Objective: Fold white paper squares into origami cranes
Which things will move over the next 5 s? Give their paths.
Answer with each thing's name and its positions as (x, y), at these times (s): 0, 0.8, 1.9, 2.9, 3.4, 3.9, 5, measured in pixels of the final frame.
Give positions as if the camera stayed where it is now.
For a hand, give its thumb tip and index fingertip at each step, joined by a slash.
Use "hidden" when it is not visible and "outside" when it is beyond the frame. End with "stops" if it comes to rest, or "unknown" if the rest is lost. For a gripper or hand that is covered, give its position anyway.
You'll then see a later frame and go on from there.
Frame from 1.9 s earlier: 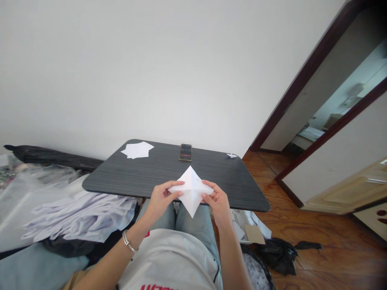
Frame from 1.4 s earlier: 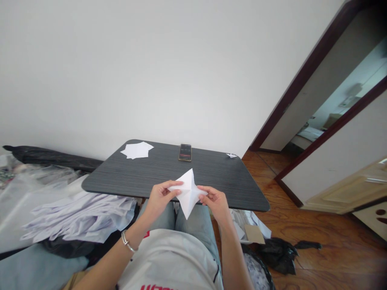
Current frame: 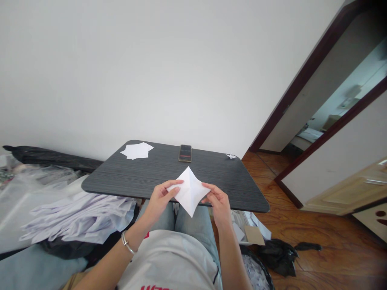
white origami paper square: (190, 191) (187, 186) (185, 193) (184, 193) (184, 193) (184, 193) (178, 186)
left hand: (181, 188)/(184, 183) (180, 186)/(180, 192) (178, 189)/(181, 189) (183, 190)/(184, 192) (183, 190)/(184, 193) (184, 193)/(187, 191) (179, 185)/(184, 191)
right hand: (205, 193)/(202, 185) (203, 190)/(198, 199) (199, 193)/(200, 196) (194, 195)/(199, 202) (193, 196)/(197, 204) (194, 195)/(197, 201) (187, 197)/(185, 197)

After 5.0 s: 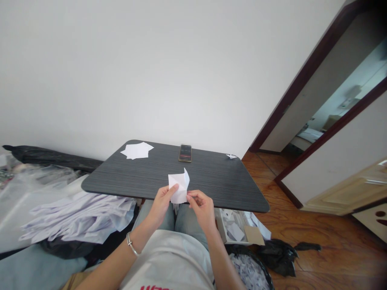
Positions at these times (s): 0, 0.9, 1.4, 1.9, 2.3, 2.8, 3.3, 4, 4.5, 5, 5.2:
white origami paper square: (179, 186) (182, 182) (183, 183) (183, 192) (185, 198) (184, 201) (186, 200) (184, 197) (186, 194) (185, 195) (184, 197)
left hand: (179, 185)/(184, 191) (179, 185)/(167, 167) (176, 185)/(172, 171) (179, 190)/(183, 188) (184, 194)/(185, 197) (183, 191)/(183, 196) (183, 191)/(185, 193) (187, 195)/(183, 198) (186, 196)/(186, 201) (187, 198)/(189, 199) (187, 199)/(187, 199)
right hand: (187, 197)/(185, 197) (189, 195)/(190, 193) (191, 195)/(189, 194) (189, 196)/(188, 202) (189, 196)/(189, 201) (188, 196)/(190, 193) (191, 194)/(190, 200) (190, 194)/(192, 205) (193, 194)/(193, 201) (188, 199)/(190, 196) (189, 198)/(189, 200)

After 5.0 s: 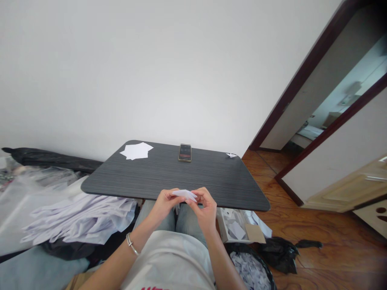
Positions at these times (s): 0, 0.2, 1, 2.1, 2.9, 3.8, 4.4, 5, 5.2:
left hand: (187, 198)/(189, 199) (187, 199)/(188, 199) (183, 193)/(183, 184) (185, 196)/(188, 195) (183, 194)/(184, 193) (182, 190)/(184, 190) (183, 191)/(185, 192) (184, 192)/(185, 195) (185, 194)/(187, 195)
right hand: (188, 199)/(190, 196) (189, 198)/(190, 200) (192, 196)/(192, 189) (191, 196)/(190, 195) (187, 195)/(187, 192) (189, 191)/(188, 191) (187, 192)/(188, 195) (191, 194)/(191, 197) (190, 194)/(191, 198)

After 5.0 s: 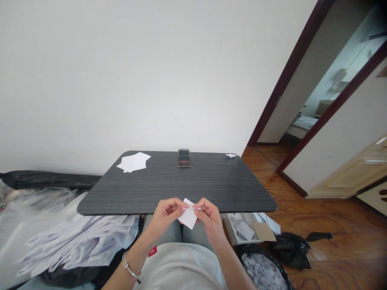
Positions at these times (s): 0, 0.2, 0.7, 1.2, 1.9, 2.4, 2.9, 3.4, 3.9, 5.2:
left hand: (187, 209)/(188, 210) (189, 211)/(191, 210) (186, 212)/(187, 214) (186, 211)/(186, 214) (185, 209)/(185, 212) (185, 208)/(183, 211) (186, 208)/(180, 209) (181, 204)/(180, 211) stops
right hand: (195, 209)/(195, 211) (194, 209)/(195, 213) (196, 209)/(198, 213) (197, 210)/(199, 215) (191, 205)/(193, 216) (191, 206)/(192, 215) (191, 207)/(192, 215) (191, 207)/(192, 214) (192, 210)/(191, 216) (196, 210)/(197, 223)

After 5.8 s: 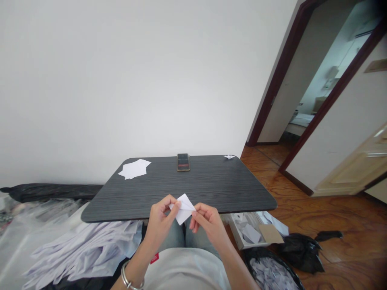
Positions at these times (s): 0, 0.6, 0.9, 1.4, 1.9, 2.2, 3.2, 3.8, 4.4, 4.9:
left hand: (180, 202)/(177, 213) (181, 203)/(178, 213) (182, 205)/(179, 215) (183, 205)/(179, 215) (186, 208)/(182, 209) (184, 206)/(179, 205) (185, 204)/(178, 200) (183, 202)/(176, 198) (189, 208)/(182, 198) (185, 204)/(177, 197)
right hand: (190, 211)/(191, 219) (193, 209)/(192, 220) (191, 208)/(192, 220) (190, 211)/(193, 220) (188, 210)/(188, 217) (186, 213)/(181, 217) (183, 217)/(183, 229) (184, 217)/(183, 228) (184, 217)/(186, 230) (187, 216)/(186, 226)

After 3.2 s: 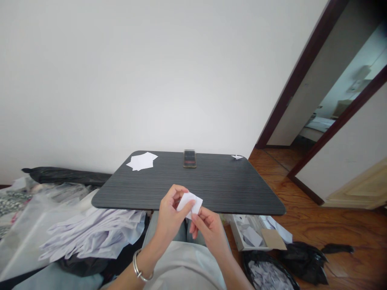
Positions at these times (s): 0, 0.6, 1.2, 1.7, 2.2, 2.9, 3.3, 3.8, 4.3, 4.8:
left hand: (194, 200)/(187, 195) (192, 197)/(185, 193) (198, 205)/(190, 193) (194, 199)/(186, 192) (194, 199)/(187, 192) (195, 200)/(189, 196) (198, 202)/(191, 196) (199, 204)/(192, 201) (197, 200)/(193, 206) (196, 203)/(191, 210)
right hand: (191, 213)/(190, 224) (193, 213)/(190, 223) (192, 213)/(194, 226) (195, 212)/(193, 222) (194, 213)/(195, 222) (194, 212)/(197, 223) (195, 212)/(196, 223) (196, 210)/(196, 219) (195, 211)/(200, 222) (198, 208)/(199, 217)

